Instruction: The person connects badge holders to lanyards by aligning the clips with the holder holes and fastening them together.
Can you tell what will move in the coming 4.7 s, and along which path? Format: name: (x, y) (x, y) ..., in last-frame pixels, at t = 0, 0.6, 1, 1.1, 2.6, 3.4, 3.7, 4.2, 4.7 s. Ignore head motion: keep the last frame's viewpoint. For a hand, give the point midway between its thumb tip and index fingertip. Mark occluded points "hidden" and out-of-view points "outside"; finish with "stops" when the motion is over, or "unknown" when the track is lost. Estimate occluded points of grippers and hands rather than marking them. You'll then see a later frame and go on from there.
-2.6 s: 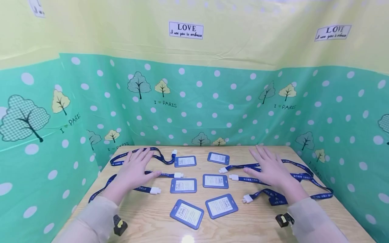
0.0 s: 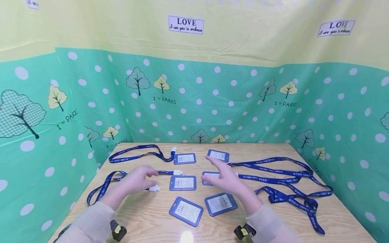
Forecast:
blue lanyard with white clip: (66, 229) (66, 229) (68, 228) (68, 228) (81, 220) stops
left hand: (155, 180) (154, 187) (152, 188) (152, 188) (157, 198) stops
right hand: (202, 167) (192, 174) (186, 178) (185, 178) (189, 184) (188, 190) (185, 202) (183, 216) (182, 218)

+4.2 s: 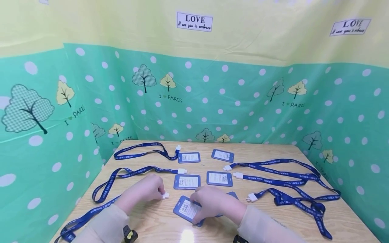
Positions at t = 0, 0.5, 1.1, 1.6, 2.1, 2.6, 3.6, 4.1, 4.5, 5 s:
blue badge holder: (190, 211) (189, 210) (189, 210) (188, 208) (187, 204) stops

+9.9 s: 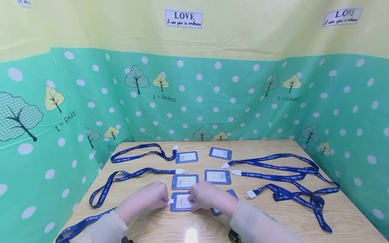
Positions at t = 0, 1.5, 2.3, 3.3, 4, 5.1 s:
left hand: (164, 207) (168, 174) (175, 157) (179, 167) (179, 173) (179, 173)
right hand: (186, 209) (189, 173) (192, 152) (193, 155) (192, 160) (192, 162)

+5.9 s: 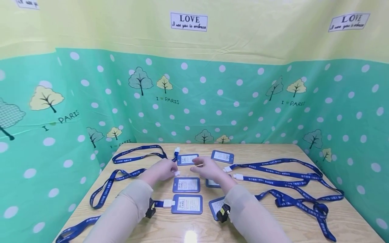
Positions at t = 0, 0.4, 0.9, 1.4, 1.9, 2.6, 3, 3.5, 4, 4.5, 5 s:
left hand: (174, 175) (170, 177) (166, 178) (164, 184) stops
right hand: (188, 166) (183, 167) (180, 171) (177, 175) (177, 176) (179, 172) (182, 164) (184, 161) (188, 166) (188, 176) (187, 187)

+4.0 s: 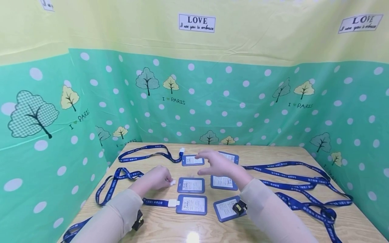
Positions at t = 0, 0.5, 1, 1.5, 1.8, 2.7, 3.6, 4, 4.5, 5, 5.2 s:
right hand: (193, 167) (193, 176) (192, 187) stops

